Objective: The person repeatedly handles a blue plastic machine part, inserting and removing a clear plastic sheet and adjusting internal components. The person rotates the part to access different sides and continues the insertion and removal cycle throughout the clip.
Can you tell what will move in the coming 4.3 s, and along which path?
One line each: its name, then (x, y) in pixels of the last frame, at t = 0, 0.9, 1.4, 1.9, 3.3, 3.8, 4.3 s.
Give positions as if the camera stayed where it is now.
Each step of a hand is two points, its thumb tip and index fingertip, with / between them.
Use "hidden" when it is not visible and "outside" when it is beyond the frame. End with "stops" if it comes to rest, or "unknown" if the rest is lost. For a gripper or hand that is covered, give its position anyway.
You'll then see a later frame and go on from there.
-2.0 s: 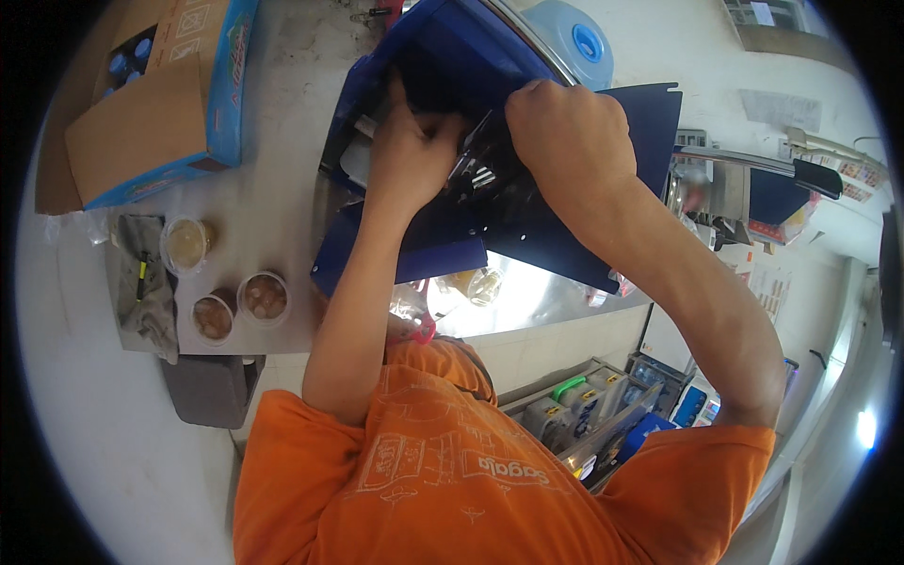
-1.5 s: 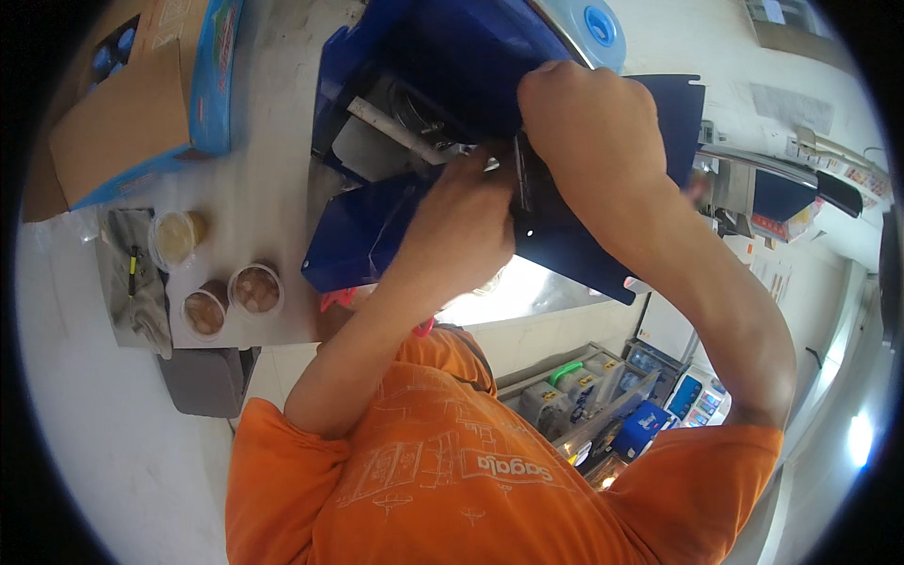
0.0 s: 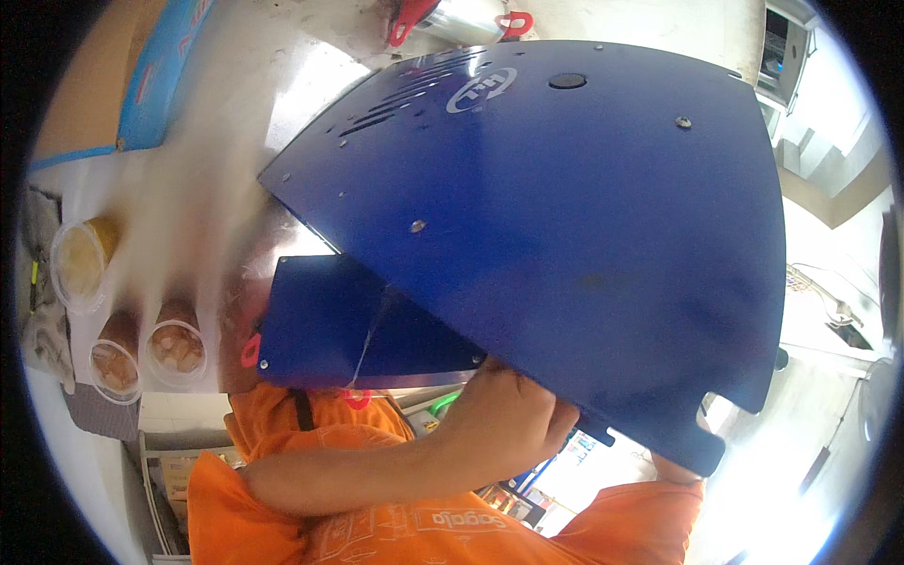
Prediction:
curved blue machine cover: hidden hidden (576, 196) (528, 152) (560, 177) (541, 154) (542, 169)
clear plastic film sheet: hidden hidden (546, 333) (546, 333) (585, 302) (586, 316) (577, 310)
left hand: (562, 404)/(554, 380) (534, 428)/(538, 404) (483, 260)/(460, 142) (476, 202)/(410, 105) (556, 229)/(463, 143) (578, 240)/(485, 156) (574, 232)/(481, 169)
right hand: (600, 289)/(608, 285) (576, 287)/(582, 284) (581, 262)/(604, 262) (582, 265)/(580, 260) (621, 174)/(644, 135) (543, 197)/(601, 105) (656, 132)/(600, 130)

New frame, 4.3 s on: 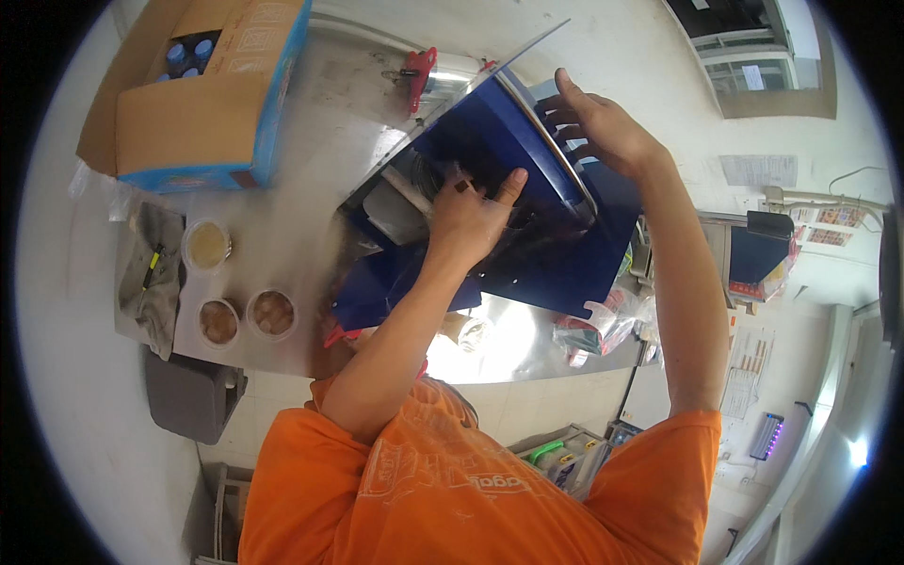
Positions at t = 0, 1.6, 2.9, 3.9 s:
curved blue machine cover: (501, 148) (538, 205) (520, 169) (520, 173)
clear plastic film sheet: (537, 219) (516, 231) (579, 237) (573, 250)
left hand: (527, 175)/(473, 166) (481, 182)/(463, 184) (475, 217)/(471, 182) (477, 192)/(473, 201)
right hand: (548, 90)/(545, 115) (538, 77)/(546, 88) (509, 319)/(514, 248) (495, 285)/(497, 247)

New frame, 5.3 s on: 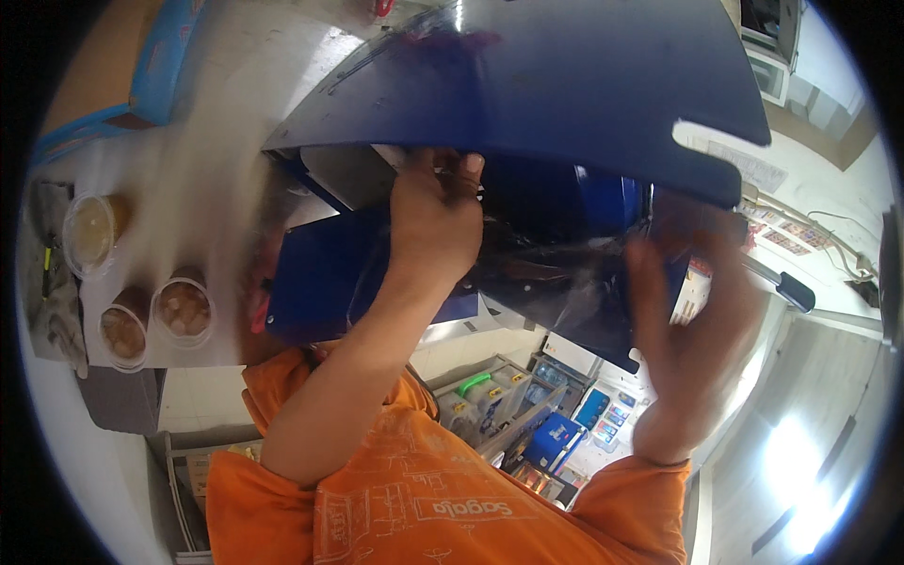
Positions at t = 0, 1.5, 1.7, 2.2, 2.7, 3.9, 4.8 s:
curved blue machine cover: (565, 198) (569, 187) (579, 187) (578, 214) (551, 178) (540, 149) (545, 157)
clear plastic film sheet: (565, 275) (581, 265) (581, 269) (589, 270) (550, 287) (569, 241) (580, 237)
left hand: (473, 154)/(452, 162) (536, 298)/(527, 250) (539, 295)/(525, 246) (542, 305)/(536, 262) (538, 283)/(528, 245) (518, 281)/(516, 232) (521, 270)/(514, 223)
right hand: (608, 245)/(632, 204) (576, 202)/(637, 134) (584, 221)/(638, 147) (621, 215)/(634, 172) (560, 216)/(542, 172) (662, 168)/(669, 148) (589, 142)/(619, 90)

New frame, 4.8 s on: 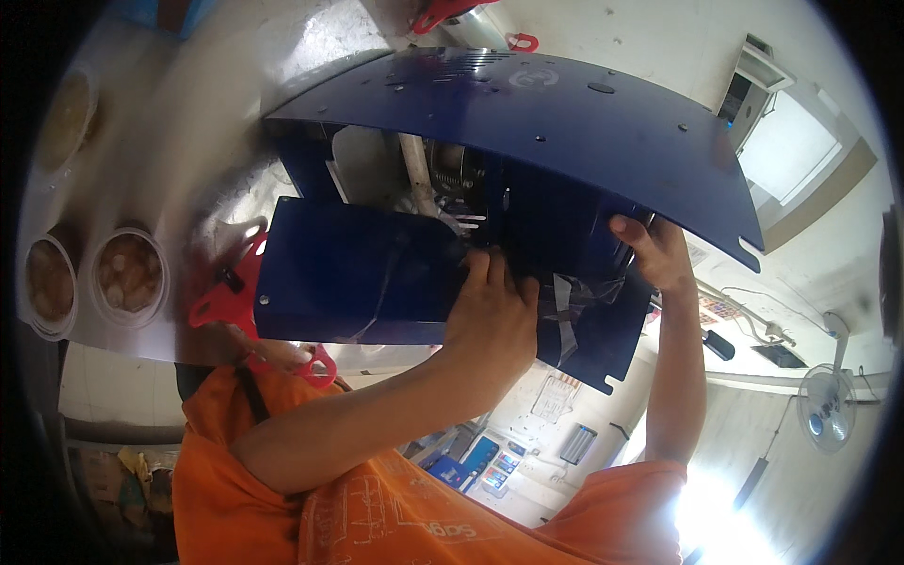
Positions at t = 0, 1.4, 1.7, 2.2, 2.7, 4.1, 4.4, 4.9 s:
curved blue machine cover: (565, 226) (593, 200) (574, 180) (596, 198) (573, 215) (589, 221) (596, 224) (571, 224)
clear plastic film sheet: (576, 299) (557, 305) (557, 305) (557, 305) (557, 305) (557, 305) (563, 305) (545, 322)
left hand: (512, 321)/(510, 276) (518, 203)/(500, 106) (503, 181)/(484, 79) (549, 186)/(516, 112) (512, 126)/(479, 113) (500, 124)/(505, 109) (553, 193)/(514, 147) (493, 328)/(500, 291)
right hand: (604, 223)/(622, 183) (593, 237)/(633, 163) (582, 226)/(630, 149) (595, 232)/(627, 152) (591, 239)/(628, 178) (583, 275)/(636, 204) (581, 273)/(620, 204) (579, 280)/(619, 207)

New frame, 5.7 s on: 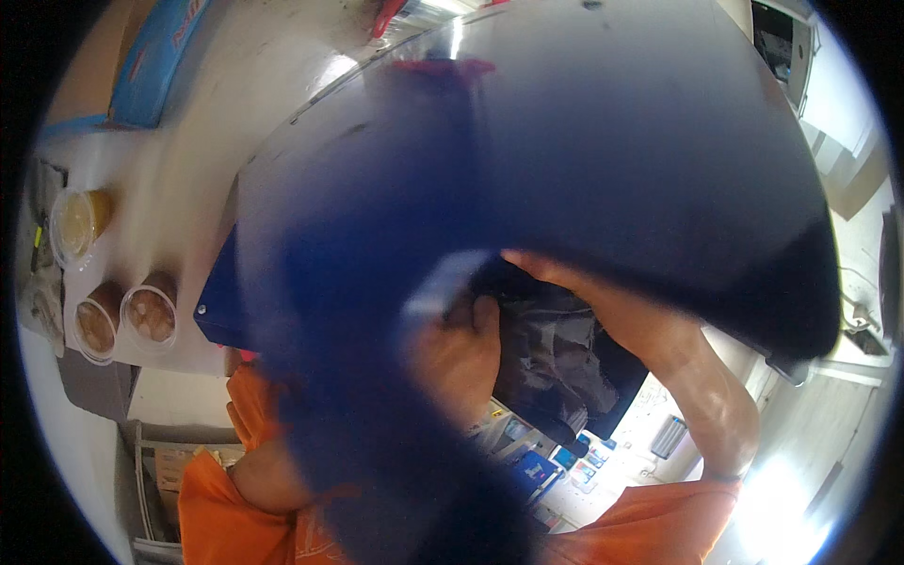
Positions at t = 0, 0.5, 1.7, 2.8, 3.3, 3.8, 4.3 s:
curved blue machine cover: (524, 250) (560, 259) (495, 149) (515, 146) (494, 120) (498, 145) (464, 159)
clear plastic film sheet: (551, 353) (537, 356) (518, 365) (506, 279) (497, 282) (496, 287) (484, 291)
left hand: (463, 357)/(465, 312) (456, 363)/(461, 316) (451, 364)/(455, 311) (506, 179)/(403, 96) (514, 169)/(388, 63) (526, 176)/(415, 88) (487, 156)/(345, 86)
right hand: (533, 259)/(597, 169) (576, 288)/(598, 171) (543, 286)/(591, 151) (592, 132)/(575, 93) (544, 56)/(544, 48) (584, 22)/(555, 75) (565, 67)/(523, 126)

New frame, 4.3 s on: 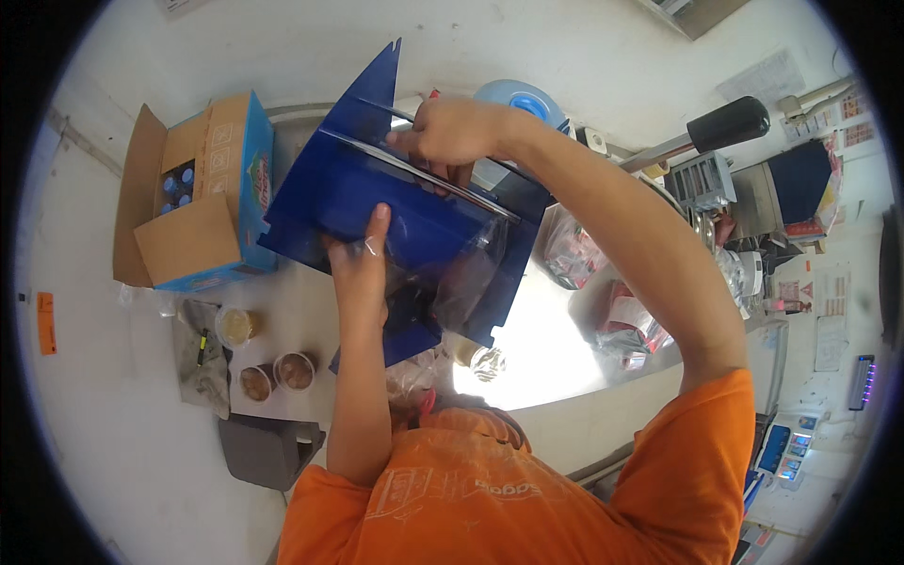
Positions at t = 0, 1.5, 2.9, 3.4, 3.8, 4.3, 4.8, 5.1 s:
curved blue machine cover: (405, 209) (398, 230) (390, 269) (291, 338) (219, 428) (400, 321) (339, 335) (329, 402)
clear plastic film sheet: (463, 275) (423, 287) (462, 310) stops
left hand: (383, 203)/(342, 209) (366, 224)/(336, 217) (366, 274)/(320, 265) (374, 346)/(337, 314) (268, 440)/(159, 353) (416, 479)/(497, 484) (281, 418)/(274, 345) (241, 411)/(285, 339)
right hand: (385, 142)/(424, 172) (465, 378)/(493, 304) (320, 284)/(359, 193) (299, 387)/(283, 344) (428, 473)/(168, 312) (563, 458)/(478, 289) (381, 389)/(353, 322) (373, 424)/(348, 365)

